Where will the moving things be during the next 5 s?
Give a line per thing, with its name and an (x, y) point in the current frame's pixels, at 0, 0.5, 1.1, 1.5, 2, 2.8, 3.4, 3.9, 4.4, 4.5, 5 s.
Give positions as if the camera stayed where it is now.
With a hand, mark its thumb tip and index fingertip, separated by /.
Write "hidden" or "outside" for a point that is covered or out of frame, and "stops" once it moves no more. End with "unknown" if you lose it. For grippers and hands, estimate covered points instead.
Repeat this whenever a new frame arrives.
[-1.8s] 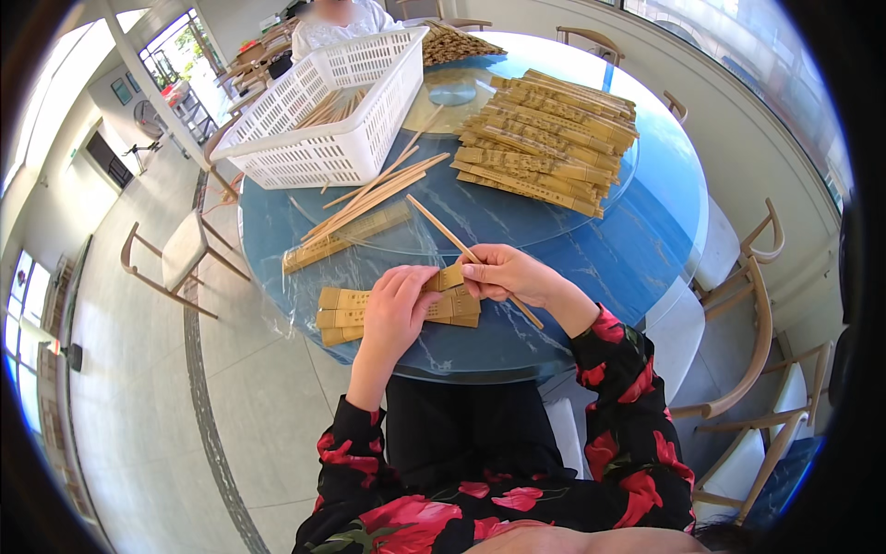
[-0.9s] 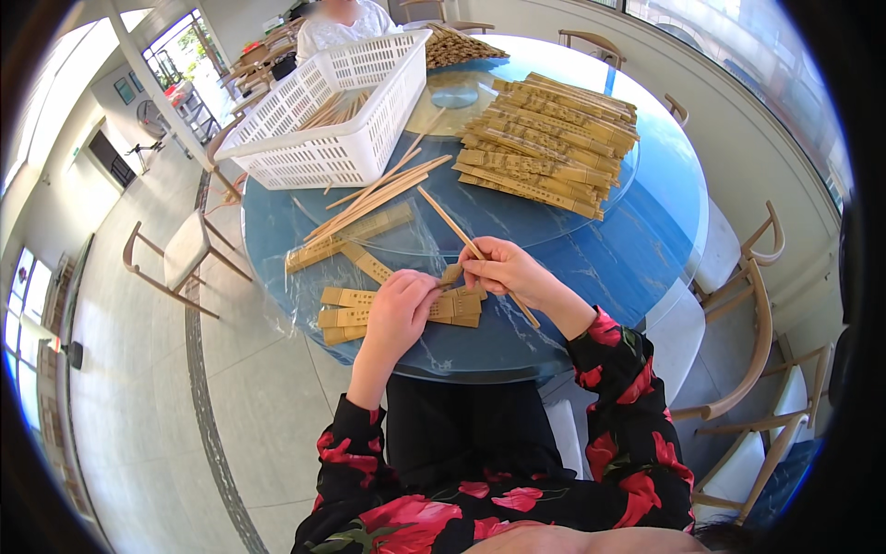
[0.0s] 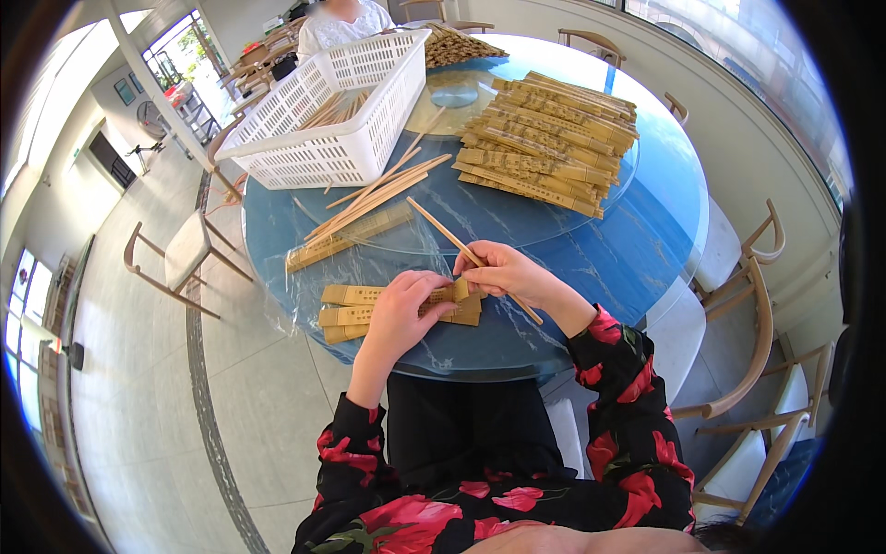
wooden chopstick: (476, 260) (478, 260) (481, 257) (464, 261) (510, 185) (475, 261) (466, 268) (459, 281) (470, 259) (476, 252) (469, 268)
printed tan paper chopstick sleeve: (401, 294) (404, 295) (412, 298) (419, 286) (454, 259) (391, 287) (397, 291) (398, 301) (407, 305) stops
left hand: (448, 304)/(444, 282) (444, 300)/(440, 286) (438, 291)/(437, 284) (427, 283)/(427, 279) (425, 282)/(424, 275) (405, 294)/(402, 278) (428, 296)/(424, 288) (438, 300)/(433, 295) (464, 318)/(459, 314) (476, 323)/(471, 313) (457, 303)/(459, 275)
right hand: (463, 275)/(456, 273) (461, 265)/(456, 271) (466, 254)/(461, 266) (462, 272)/(466, 270) (498, 213)/(500, 216) (463, 264)/(461, 281) (463, 284)/(459, 290) (460, 300)/(457, 302) (469, 280)/(467, 276) (475, 274)/(472, 271) (471, 285)/(469, 284)

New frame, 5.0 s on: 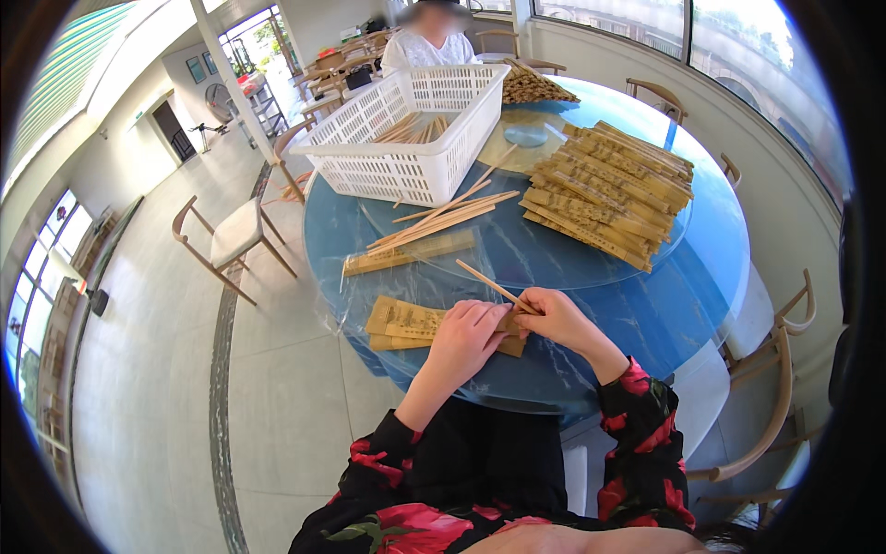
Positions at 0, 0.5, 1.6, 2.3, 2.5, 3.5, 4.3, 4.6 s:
wooden chopstick: (518, 302) (510, 307) (563, 305) (552, 304) (532, 307) (477, 307) (459, 311) (448, 314)
printed tan paper chopstick sleeve: (451, 321) (451, 324) (439, 320) (428, 320) (425, 315) (427, 305) (448, 312) (445, 315)
left hand: (500, 334)/(508, 307) (499, 339)/(502, 314) (485, 326)/(483, 307) (480, 317)/(477, 309) (475, 313)/(475, 313) (480, 313)/(481, 296) (481, 319)/(477, 298) (485, 323)/(483, 306)
right hand: (517, 318)/(515, 318) (508, 323)/(509, 322) (556, 308)/(550, 304) (535, 309)/(537, 306) (509, 318)/(512, 314) (511, 315)/(514, 313) (534, 294)/(511, 292) (513, 312)/(498, 317)

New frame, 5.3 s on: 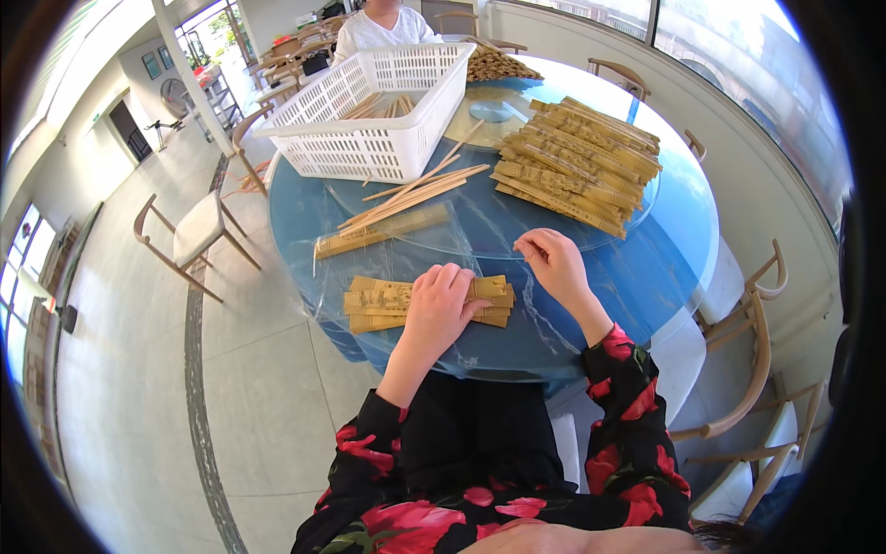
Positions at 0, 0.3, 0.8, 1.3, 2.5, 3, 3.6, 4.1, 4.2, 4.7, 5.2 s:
printed tan paper chopstick sleeve: (428, 292) (432, 291) (424, 292) (418, 289) (414, 294) (407, 296) (411, 299) (398, 300) (397, 300) (410, 257) (388, 272)
wooden chopstick: (414, 181) (414, 181) (419, 184) (523, 217) (523, 258) (486, 264) (451, 285) (452, 287) (451, 287) (475, 248) (452, 273)
left hand: (480, 300)/(470, 277) (487, 297)/(478, 278) (486, 296)/(475, 279) (471, 286)/(460, 270) (464, 289)/(454, 274) (462, 286)/(450, 270) (465, 292)/(458, 276) (467, 294)/(462, 275) (468, 292)/(461, 274) (385, 290)/(390, 295) (351, 266)/(358, 263)
right hand: (514, 245)/(517, 248) (454, 211)/(451, 206) (416, 195)/(409, 192) (511, 226)/(493, 215) (503, 274)/(488, 262) (547, 222)/(544, 219) (501, 268)/(488, 248) (507, 267)/(517, 289) (508, 263)/(518, 287) (534, 231)/(537, 258) (503, 269)/(513, 294)

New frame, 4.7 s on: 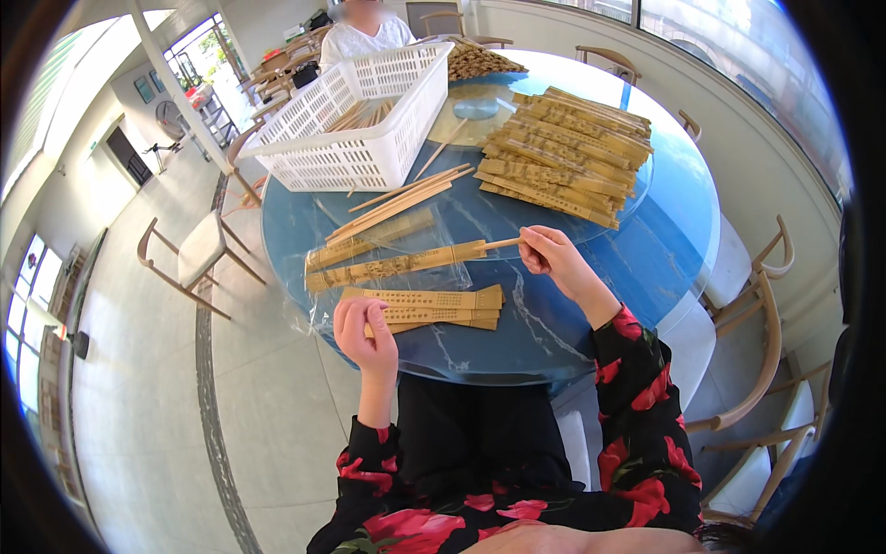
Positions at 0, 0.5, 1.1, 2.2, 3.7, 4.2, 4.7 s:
printed tan paper chopstick sleeve: (396, 265) (373, 282) (407, 298) (405, 293) (554, 185) (554, 185) hidden
wooden chopstick: (460, 251) (436, 279) (414, 298) hidden hidden hidden hidden
pale wooden chopstick: hidden hidden hidden hidden hidden (390, 194) (508, 248)
left hand: (373, 300)/(380, 303) (340, 277)/(347, 274) (378, 290)/(387, 292) (379, 289)/(394, 282) (411, 252)/(413, 249) (356, 226)/(355, 222) (452, 280)/(449, 266)
right hand: (521, 229)/(527, 256) (491, 270)/(503, 295) (482, 290)/(463, 293) (478, 286)/(462, 281) (522, 225)/(514, 222) (512, 233)/(506, 230) (502, 259)/(490, 247)

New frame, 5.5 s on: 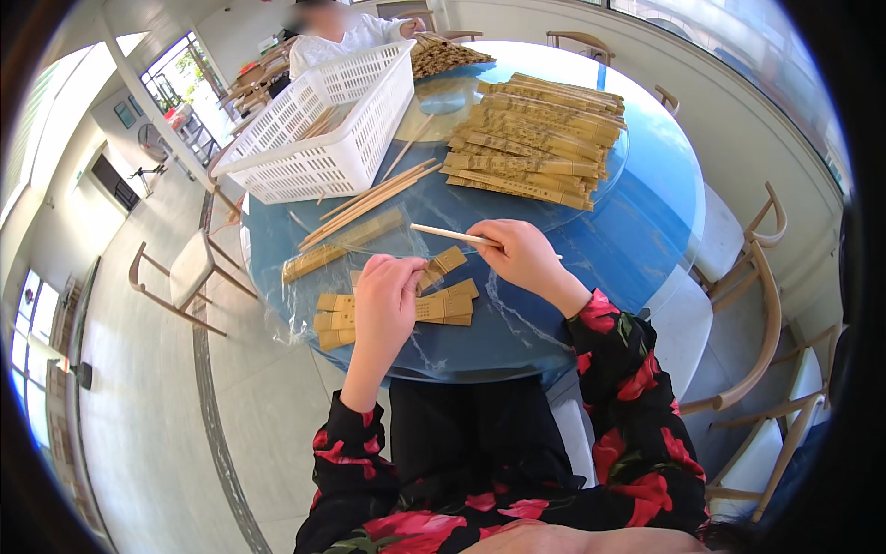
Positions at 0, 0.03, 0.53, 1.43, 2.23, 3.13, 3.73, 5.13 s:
pale wooden chopstick: (487, 242) (486, 242) (481, 245) (473, 267) (469, 266) (474, 275) (470, 275) (503, 262)
printed tan paper chopstick sleeve: (404, 285) (407, 285) (437, 264) (415, 279) (407, 286) (409, 291) (409, 295) (376, 290)
left hand: (416, 272)/(419, 266) (418, 272)/(420, 267) (352, 242)/(356, 228) (432, 279)/(432, 274) (446, 286)/(445, 289) (459, 305)/(456, 279) (458, 306)/(454, 281) (418, 294)/(412, 271)
right hand: (477, 244)/(471, 241) (477, 244)/(470, 242) (470, 256)/(461, 257) (475, 278)/(469, 283) (470, 279)/(464, 277) (473, 287)/(468, 290) (468, 291)/(467, 290) (490, 260)/(483, 270)

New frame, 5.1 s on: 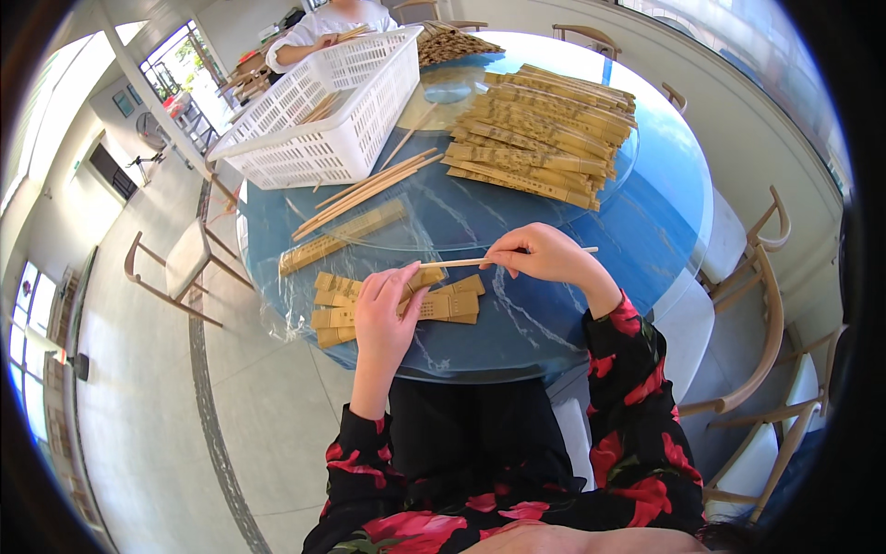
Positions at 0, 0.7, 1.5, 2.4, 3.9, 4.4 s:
pale wooden chopstick: (508, 258) (513, 270) (512, 279) (513, 280) (452, 263) (434, 284)
printed tan paper chopstick sleeve: (378, 287) (376, 291) (381, 289) (386, 282) (339, 296) (360, 280)
left hand: (420, 289)/(414, 265) (429, 293)/(426, 276) (411, 283)/(413, 270) (414, 286)/(417, 279) (391, 295)/(392, 295) (403, 295)/(405, 295)
right hand: (494, 256)/(488, 265) (500, 273)/(493, 277) (466, 292)/(433, 279) (470, 278)/(440, 252) (481, 257)/(487, 258) (472, 288)/(454, 296)

